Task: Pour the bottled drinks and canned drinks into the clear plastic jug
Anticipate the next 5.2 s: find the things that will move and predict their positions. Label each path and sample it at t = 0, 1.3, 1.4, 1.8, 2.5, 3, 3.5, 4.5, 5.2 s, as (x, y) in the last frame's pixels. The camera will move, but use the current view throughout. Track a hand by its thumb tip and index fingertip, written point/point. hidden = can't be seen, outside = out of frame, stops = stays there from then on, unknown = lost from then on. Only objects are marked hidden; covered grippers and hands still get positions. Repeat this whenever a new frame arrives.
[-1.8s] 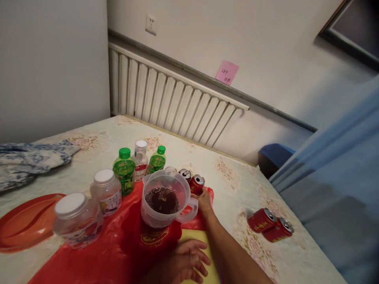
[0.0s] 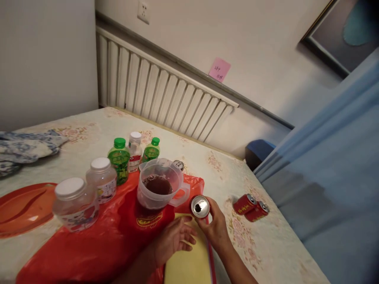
red drink can: (200, 208) (199, 230) (199, 230) (198, 231) (198, 231) (205, 227) (205, 193) (188, 175) (188, 175)
red drink can: (244, 204) (244, 204) (244, 204) (244, 204) (244, 204) (244, 204) (244, 204) (244, 204) (231, 209)
right hand: (200, 215)/(202, 199) (197, 236)/(203, 213) (197, 236)/(202, 213) (200, 239)/(204, 214) (199, 238)/(203, 214) (203, 234)/(209, 211) (201, 202)/(206, 192) (230, 202)/(232, 187) (234, 209)/(232, 196)

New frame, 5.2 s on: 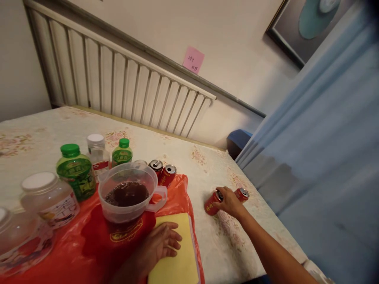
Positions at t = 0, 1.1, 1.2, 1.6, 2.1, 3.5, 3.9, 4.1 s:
red drink can: (214, 202) (176, 167) (170, 167) (161, 169) (159, 169) (161, 170) (186, 176) (186, 181)
left hand: (171, 227)/(176, 227) (165, 227)/(173, 230) (165, 227)/(173, 231) (163, 229)/(172, 231) (162, 229)/(171, 232) (163, 229)/(172, 232) (165, 227)/(173, 230) (166, 226)/(174, 230)
right hand: (216, 201)/(214, 189) (176, 177)/(176, 158) (173, 175)/(169, 156) (167, 167)/(157, 155) (163, 165)/(152, 156) (163, 175)/(153, 159) (179, 184)/(184, 178) (178, 188)/(183, 182)

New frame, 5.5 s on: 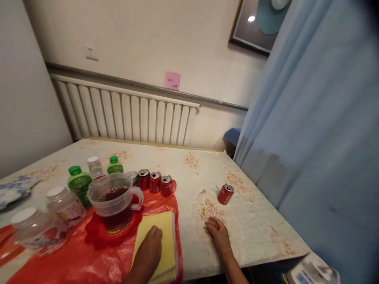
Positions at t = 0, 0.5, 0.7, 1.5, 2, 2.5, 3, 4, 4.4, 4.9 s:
red drink can: (226, 194) (227, 194) (226, 195) (166, 182) (132, 177) (122, 180) stops
left hand: (156, 241)/(162, 243) (156, 243)/(162, 240) (155, 246)/(162, 242) (156, 250)/(162, 245) (158, 252)/(164, 245) (158, 253)/(164, 246) stops
right hand: (209, 224)/(209, 218) (223, 198)/(231, 192) (222, 197)/(227, 194) (169, 189)/(169, 175) (146, 180)/(137, 166) (133, 176)/(125, 169) (130, 176)/(122, 169) stops

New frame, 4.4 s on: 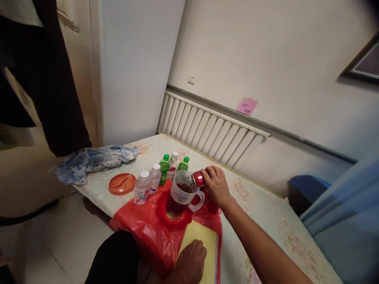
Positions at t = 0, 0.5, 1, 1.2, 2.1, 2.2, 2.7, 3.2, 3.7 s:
red drink can: (200, 178) (200, 179) (200, 179) (201, 178) (217, 203) (213, 206) (208, 205) stops
left hand: (198, 260)/(204, 258) (197, 260)/(203, 258) (198, 259)/(203, 258) (198, 261)/(203, 258) (199, 257)/(204, 259) (198, 256)/(204, 259) (198, 256)/(203, 259) (198, 256)/(204, 255) (181, 255)/(181, 254)
right hand: (205, 178)/(201, 170) (204, 179)/(201, 170) (206, 180)/(202, 170) (207, 183)/(205, 170) (212, 209)/(216, 202) (208, 211)/(212, 205) (207, 212)/(213, 204) (212, 255)/(209, 241) (215, 255)/(215, 243)

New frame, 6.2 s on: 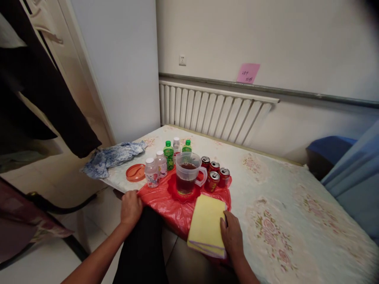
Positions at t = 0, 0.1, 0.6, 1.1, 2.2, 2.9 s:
left hand: (140, 197)/(141, 192) (156, 205)/(159, 199) (195, 226)/(195, 224) (204, 223)/(209, 211) (203, 215)/(207, 204) (205, 211)/(208, 200)
right hand: (223, 218)/(222, 212) (223, 218)/(222, 212) (222, 218)/(225, 210) (231, 221)/(233, 210) (217, 214)/(216, 204) (211, 212)/(210, 201)

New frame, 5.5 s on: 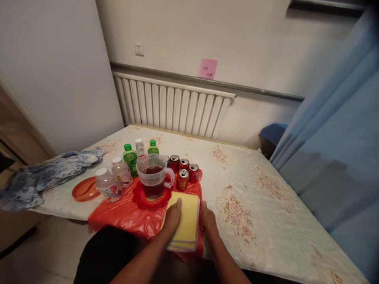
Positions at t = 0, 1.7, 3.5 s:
red drink can: (183, 180) (184, 181) (151, 230)
stack of folded yellow cloths: (184, 221) (177, 224) (171, 227)
left hand: (180, 198)/(183, 208) (171, 220)/(168, 230) (144, 248)/(146, 215)
right hand: (203, 200)/(195, 214) (179, 178)/(184, 175) (164, 168)/(166, 180)

